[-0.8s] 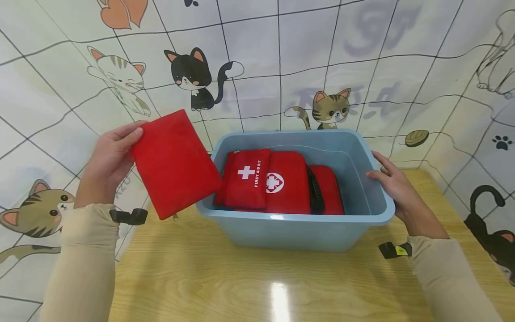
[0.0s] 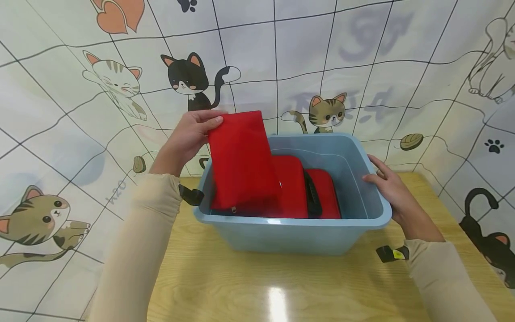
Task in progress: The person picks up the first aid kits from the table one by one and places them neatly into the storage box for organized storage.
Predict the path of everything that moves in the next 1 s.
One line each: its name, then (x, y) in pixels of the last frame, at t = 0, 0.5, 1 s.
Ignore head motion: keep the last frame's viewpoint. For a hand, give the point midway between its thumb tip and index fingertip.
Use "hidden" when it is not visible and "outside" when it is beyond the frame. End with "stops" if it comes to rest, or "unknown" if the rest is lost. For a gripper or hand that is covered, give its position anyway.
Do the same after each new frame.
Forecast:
plain red first aid pouch: (244, 161) (270, 167) (286, 189)
left hand: (228, 116) (261, 123) (265, 138)

